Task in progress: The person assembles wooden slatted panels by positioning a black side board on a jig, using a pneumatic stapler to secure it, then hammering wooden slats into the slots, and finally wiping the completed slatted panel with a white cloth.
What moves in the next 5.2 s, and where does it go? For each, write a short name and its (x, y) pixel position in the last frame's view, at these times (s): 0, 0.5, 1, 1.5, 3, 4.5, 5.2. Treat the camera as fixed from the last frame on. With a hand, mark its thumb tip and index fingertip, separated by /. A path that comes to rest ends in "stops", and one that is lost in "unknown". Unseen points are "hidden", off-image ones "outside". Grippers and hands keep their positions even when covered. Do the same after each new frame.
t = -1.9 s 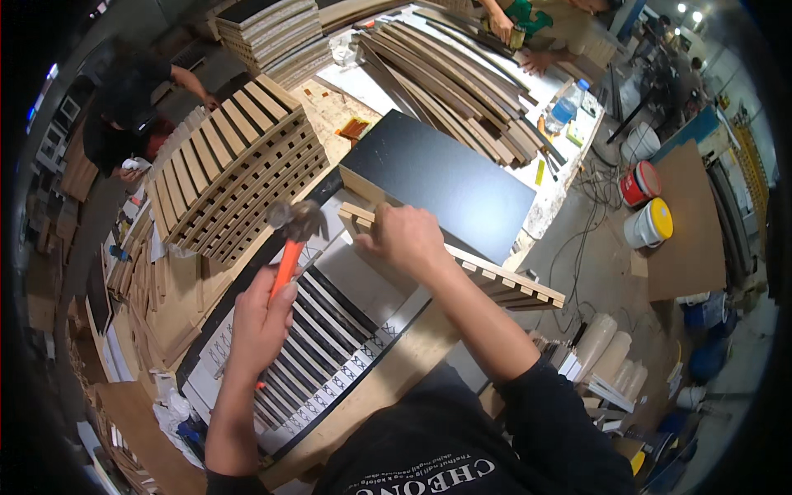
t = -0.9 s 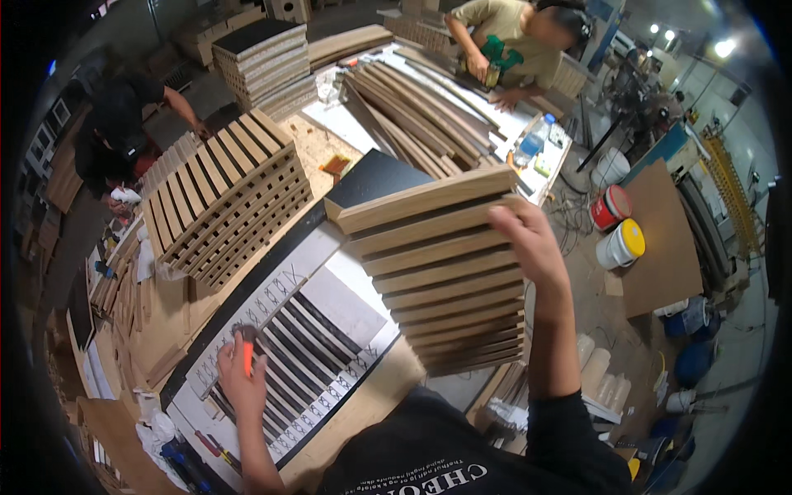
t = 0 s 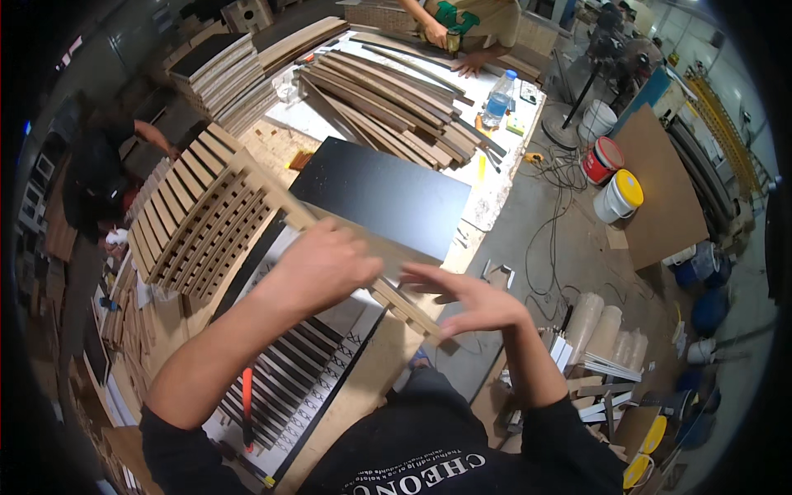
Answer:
orange-handled claw hammer: (247, 390) (247, 390) (247, 390) (247, 390) (241, 232) (263, 221) (269, 223)
slatted wooden panel with black back: (334, 251) (347, 238) (400, 248) (381, 264) (388, 256) (391, 261) (394, 264)
left hand: (360, 272)/(361, 267) (427, 298)/(407, 202) (401, 299)/(439, 246) (429, 293)/(439, 290) (254, 278)/(251, 263) (262, 277)/(258, 242) (267, 280)/(263, 246)
right hand: (434, 338)/(413, 267) (352, 337)/(354, 319) (353, 349)/(380, 302) (464, 334)/(470, 297) (325, 248)/(327, 224) (313, 249)/(327, 241) (312, 250)/(326, 241)

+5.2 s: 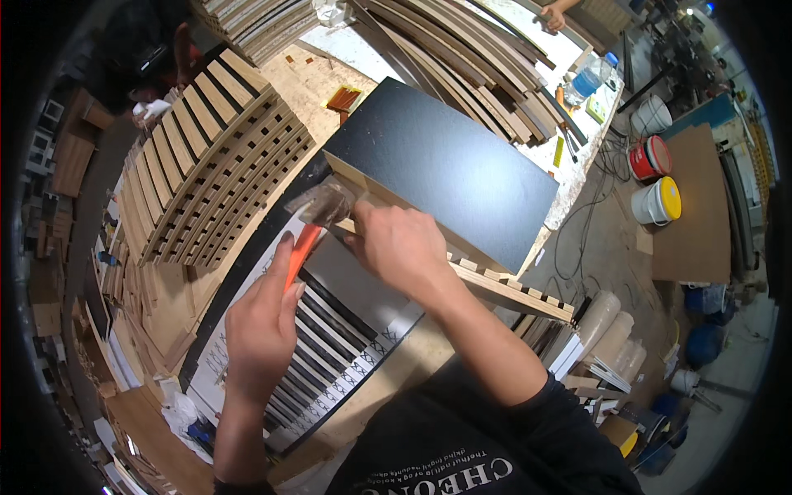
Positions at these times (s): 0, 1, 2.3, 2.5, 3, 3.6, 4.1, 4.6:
orange-handled claw hammer: (303, 247) (324, 259) (337, 265) (328, 274) (333, 263) (349, 279) (342, 281) (303, 278)
slatted wooden panel with black back: (458, 271) (467, 274) (442, 265) (441, 269) (440, 265) (438, 268) (436, 269) (417, 260)
left hand: (292, 295)/(286, 246) (313, 303)/(309, 250) (333, 311)/(333, 262) (332, 311)/(331, 259) (331, 305)/(329, 250) (348, 316)/(349, 273) (343, 325)/(338, 280) (309, 322)/(298, 272)
right hand: (353, 238)/(372, 225) (368, 245)/(389, 235) (392, 255)/(412, 243) (391, 255)/(411, 242) (392, 258)/(415, 239) (428, 271)/(441, 261) (435, 266)/(438, 261) (426, 267)/(436, 262)

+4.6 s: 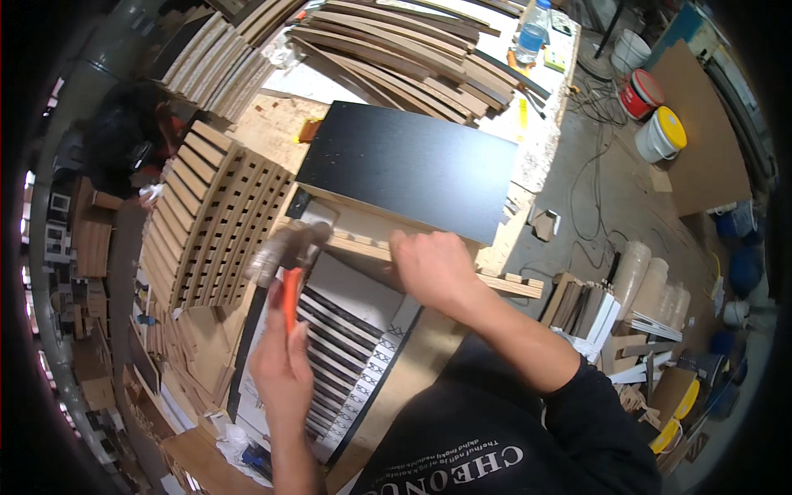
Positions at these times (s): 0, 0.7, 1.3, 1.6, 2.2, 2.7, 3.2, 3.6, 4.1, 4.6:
orange-handled claw hammer: (291, 291) (284, 285) (328, 366) stops
slatted wooden panel with black back: (390, 255) (416, 274) (392, 228) (360, 261) (304, 292) (334, 296) (348, 294) (345, 318) (367, 299) (347, 300)
left hand: (294, 324)/(275, 284) (287, 314)/(267, 277) (326, 372)/(278, 327) (361, 375)/(283, 310) (233, 345)/(191, 254) (217, 334)/(197, 254) (228, 297)/(223, 269) (234, 326)/(135, 242) (308, 344)/(227, 253) outside/(268, 402)
right hand: (399, 259)/(410, 253) (426, 287)/(446, 274) (486, 252)/(449, 235) (393, 229)/(359, 233) (328, 261)/(294, 287) (337, 278)/(299, 310) (477, 262)/(387, 278) (399, 311)/(381, 252) (402, 294)/(385, 256) (403, 282)/(390, 246)

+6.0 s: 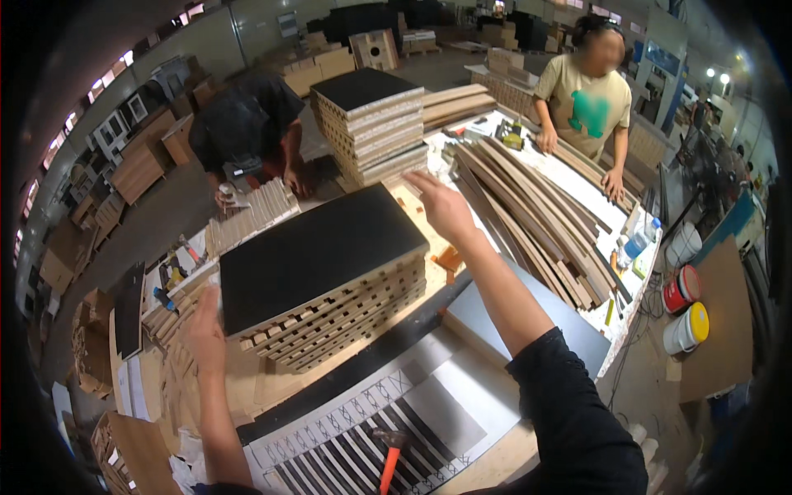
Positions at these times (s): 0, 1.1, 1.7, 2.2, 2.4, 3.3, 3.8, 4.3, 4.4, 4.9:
left hand: (216, 317)/(216, 290) (241, 341)/(228, 330) (258, 347)/(246, 357) (256, 347)/(246, 343) (257, 347)/(246, 342) (258, 343)/(250, 344) (257, 344)/(250, 343) (284, 361)/(272, 348) (285, 357)/(273, 344) (226, 318)/(240, 301)
right hand: (425, 200)/(409, 178) (392, 255)/(397, 227) (389, 276)/(404, 236) (388, 278)/(403, 238) (390, 279)/(403, 240) (391, 279)/(404, 241) (392, 281)/(402, 242) (402, 290)/(432, 257) (410, 327)/(434, 293) (500, 456)/(500, 443)

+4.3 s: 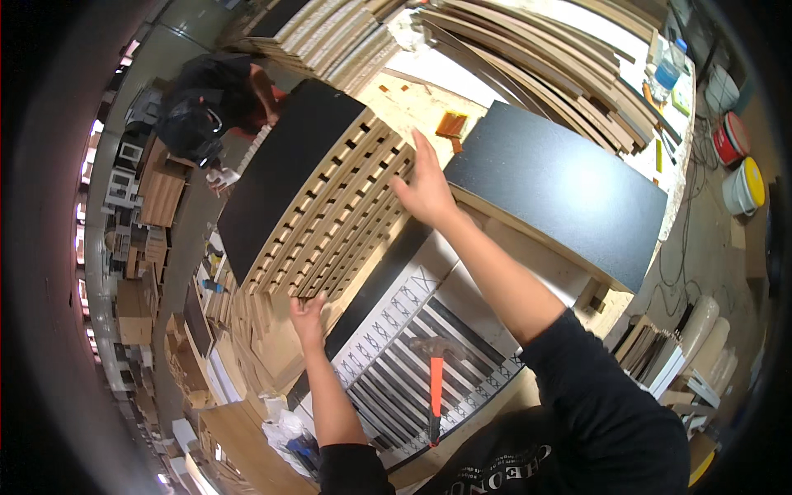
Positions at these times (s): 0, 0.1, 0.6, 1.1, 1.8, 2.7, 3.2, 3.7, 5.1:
orange-handled claw hammer: (436, 386) (436, 386) (436, 386) (436, 386) (436, 386) (464, 361) (361, 448) (347, 480) (347, 480)
left hand: (319, 294)/(306, 285) (319, 289)/(305, 282) (248, 278)/(259, 255) (240, 274)/(264, 249) (249, 285)/(271, 272) (487, 375)/(466, 356) (388, 461)/(362, 446) (258, 487)/(239, 475) (262, 452)/(249, 443)
right hand: (399, 181)/(421, 133) (418, 219)/(433, 173) (556, 358)/(555, 341) (392, 107)/(396, 113) (422, 103)/(414, 110) unknown

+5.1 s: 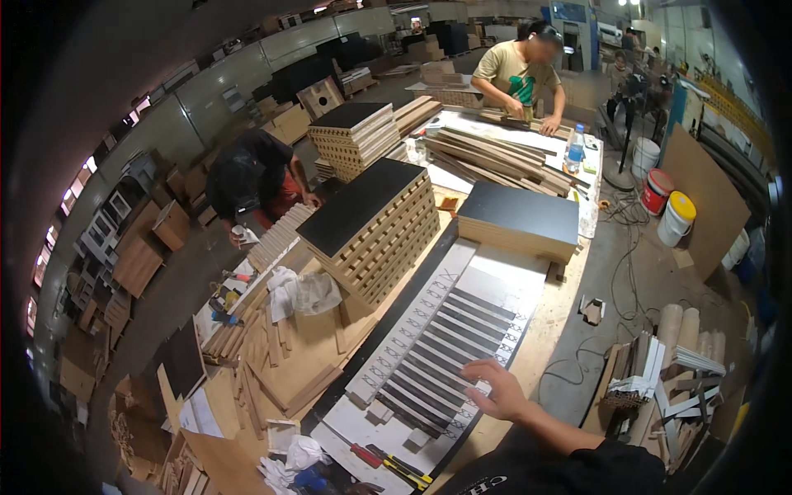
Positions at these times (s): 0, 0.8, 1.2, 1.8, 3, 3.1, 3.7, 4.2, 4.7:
bundle of wooden slats: hidden hidden hidden (485, 385) (517, 326) (516, 327) (496, 322) (512, 309) (509, 316)
single wooden slat: hidden hidden hidden hidden (435, 366) (434, 367) (433, 347) stops
single wooden slat: hidden hidden hidden hidden hidden hidden (470, 369) (452, 368) (433, 365)
left hand: (253, 492)/(234, 482) (258, 472)/(240, 462) (272, 464)/(262, 452) (494, 411)/(476, 395) (460, 389)/(444, 391) (457, 387)/(441, 389) (479, 374)/(468, 372) (468, 370)/(451, 372) (451, 368)/(439, 366)
right hand: (469, 392)/(467, 373) (426, 390)/(419, 377) (378, 471)/(329, 420) (490, 399)/(475, 384) (519, 329)/(507, 338) (518, 330)/(506, 339) (498, 336)/(489, 336) (515, 319)/(503, 321) (514, 327)/(500, 326)

